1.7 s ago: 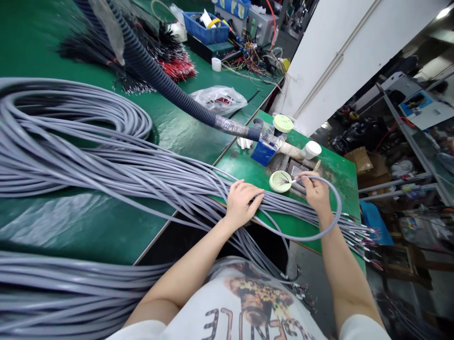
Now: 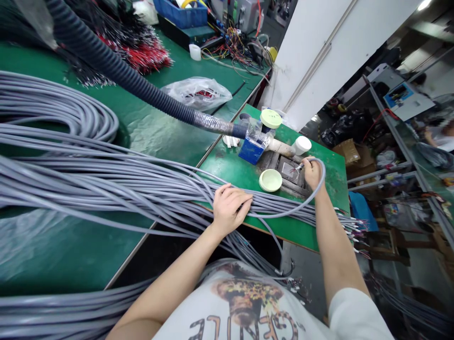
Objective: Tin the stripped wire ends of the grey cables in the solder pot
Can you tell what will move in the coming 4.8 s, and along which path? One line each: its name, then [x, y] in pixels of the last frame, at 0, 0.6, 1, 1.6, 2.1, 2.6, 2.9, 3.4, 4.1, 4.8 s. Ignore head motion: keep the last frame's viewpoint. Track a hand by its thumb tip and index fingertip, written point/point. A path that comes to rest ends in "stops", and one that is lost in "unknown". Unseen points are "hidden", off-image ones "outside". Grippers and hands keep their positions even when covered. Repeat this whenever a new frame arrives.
grey cable with stripped wire ends: hidden [341, 227] [336, 250] [305, 286] hidden hidden hidden hidden hidden hidden
grey cable with stripped wire ends: hidden hidden hidden hidden hidden [315, 238] [299, 231] [286, 257] [289, 274] [291, 270]
left hand: [249, 201]/[253, 198] [250, 201]/[253, 198] [259, 210]/[262, 207] [283, 217]/[283, 235] [288, 224]/[290, 217] [295, 239]/[294, 237] [287, 235]/[288, 224] [290, 239]/[285, 240] [286, 222]/[280, 225] [288, 225]/[282, 224]

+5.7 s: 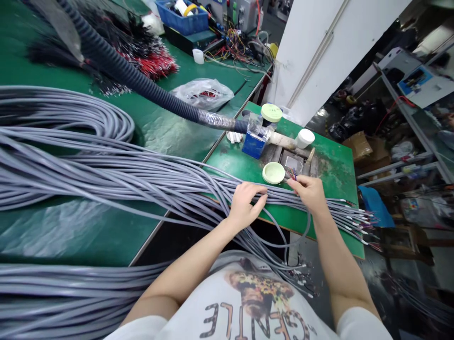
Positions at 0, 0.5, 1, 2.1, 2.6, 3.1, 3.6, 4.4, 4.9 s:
grey cable with stripped wire ends: [309, 225] [306, 223] [309, 219] [316, 207] [307, 219] [308, 219] [317, 207] [318, 208] [304, 244]
left hand: [267, 197]/[268, 194] [266, 198]/[268, 194] [265, 197]/[268, 195] [266, 197]/[268, 194] [265, 197]/[268, 195] [265, 198]/[268, 196] [265, 198]/[268, 195] [265, 198]/[269, 195] [277, 195]/[276, 188]
right hand: [289, 181]/[294, 192] [271, 171]/[274, 175] [282, 165]/[288, 173] [298, 159]/[305, 168] [273, 170]/[279, 177] [278, 167]/[284, 175] [301, 161]/[304, 168] [301, 160]/[305, 169] [278, 188]/[280, 200]

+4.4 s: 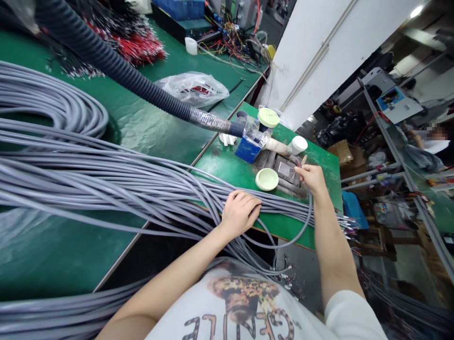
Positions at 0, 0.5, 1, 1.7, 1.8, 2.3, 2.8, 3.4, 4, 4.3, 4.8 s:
grey cable with stripped wire ends: [309, 216] [300, 260] [289, 266] [280, 255] [279, 256] [272, 256] [271, 253] [272, 253] [338, 231] [327, 222] [321, 220]
left hand: [259, 207]/[263, 204] [274, 207]/[272, 199] [278, 213]/[278, 209] [281, 228]/[281, 231] [279, 229]/[280, 231] [271, 227]/[271, 231] [263, 220]/[265, 221] [260, 213]/[265, 213] [240, 203]/[244, 199] stops
right hand: [295, 168]/[298, 177] [276, 200]/[277, 213] [284, 214]/[280, 196] [273, 210]/[275, 215] [273, 207]/[274, 217] [270, 212]/[272, 216] [275, 213]/[274, 221] [275, 227]/[264, 223] [299, 177]/[293, 172] [287, 171]/[281, 169] [280, 171]/[275, 169]

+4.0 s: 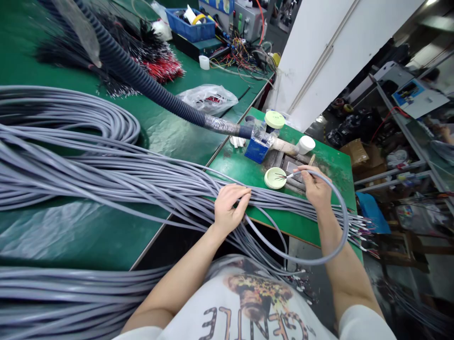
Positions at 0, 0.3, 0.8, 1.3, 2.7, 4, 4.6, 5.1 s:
grey cable with stripped wire ends: [345, 223] [335, 216] [329, 214] [349, 205] [303, 253] [290, 264] [300, 267] [297, 278]
left hand: [249, 197]/[253, 193] [248, 196]/[251, 192] [249, 196]/[252, 192] [249, 196]/[252, 193] [279, 216]/[287, 217] [281, 228]/[277, 240] [294, 228]/[289, 244] [292, 207]/[290, 205]
right hand: [304, 172]/[299, 168] [293, 167]/[288, 166] [287, 168]/[282, 167] [315, 157]/[309, 156] [290, 233]/[288, 227] [279, 244]/[275, 254] [303, 260]/[294, 269] [300, 265]/[293, 268]

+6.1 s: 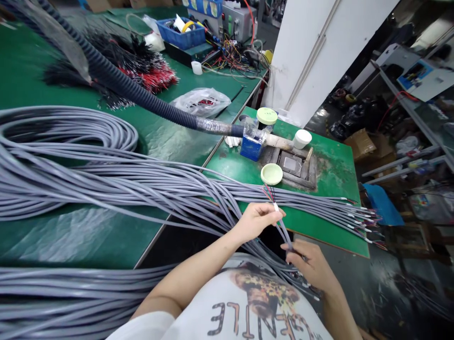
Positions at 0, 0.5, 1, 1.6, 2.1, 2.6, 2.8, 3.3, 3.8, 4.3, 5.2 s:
grey cable with stripped wire ends: [287, 238] [288, 251] [288, 252] [287, 245] [307, 221] [306, 218] [305, 219] [297, 234] [301, 229] [318, 212] [314, 207]
left hand: [284, 214]/[284, 220] [271, 206]/[265, 205] [275, 211]/[273, 213] [272, 199]/[270, 202] [266, 198]/[267, 194] [266, 199]/[268, 196] [266, 197]/[268, 195] [271, 183]/[269, 187] [277, 188]/[278, 191] [256, 190]/[258, 188] [255, 190]/[258, 188]
right hand: [289, 252]/[282, 250] [278, 228]/[271, 230] [276, 221]/[268, 223] [275, 196]/[275, 205] [277, 170]/[282, 177] [272, 172]/[276, 176] [273, 171]/[279, 178] [273, 183]/[275, 191] [286, 178]/[287, 186] [304, 161]/[306, 169] [299, 159]/[300, 164]

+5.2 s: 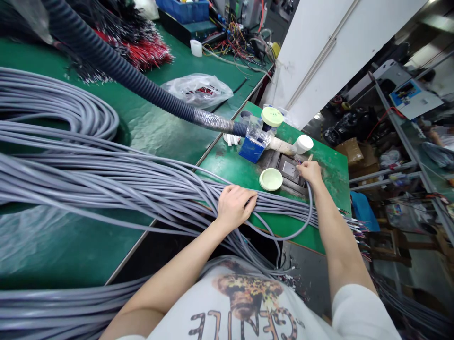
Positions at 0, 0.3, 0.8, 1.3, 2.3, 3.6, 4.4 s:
grey cable with stripped wire ends: [309, 216] [315, 222] [305, 230] [316, 222] [317, 231] [288, 272] [274, 278]
left hand: [254, 198]/[257, 196] [255, 198]/[257, 196] [254, 198]/[256, 197] [254, 198]/[256, 197] [258, 198]/[260, 195] [290, 245]/[289, 250] [276, 250]/[277, 257]
right hand: [299, 166]/[299, 171] [296, 168]/[300, 177] [272, 176]/[275, 180] [299, 169]/[301, 175] [300, 177]/[302, 188] [286, 222]/[282, 228] [271, 227]/[268, 230]

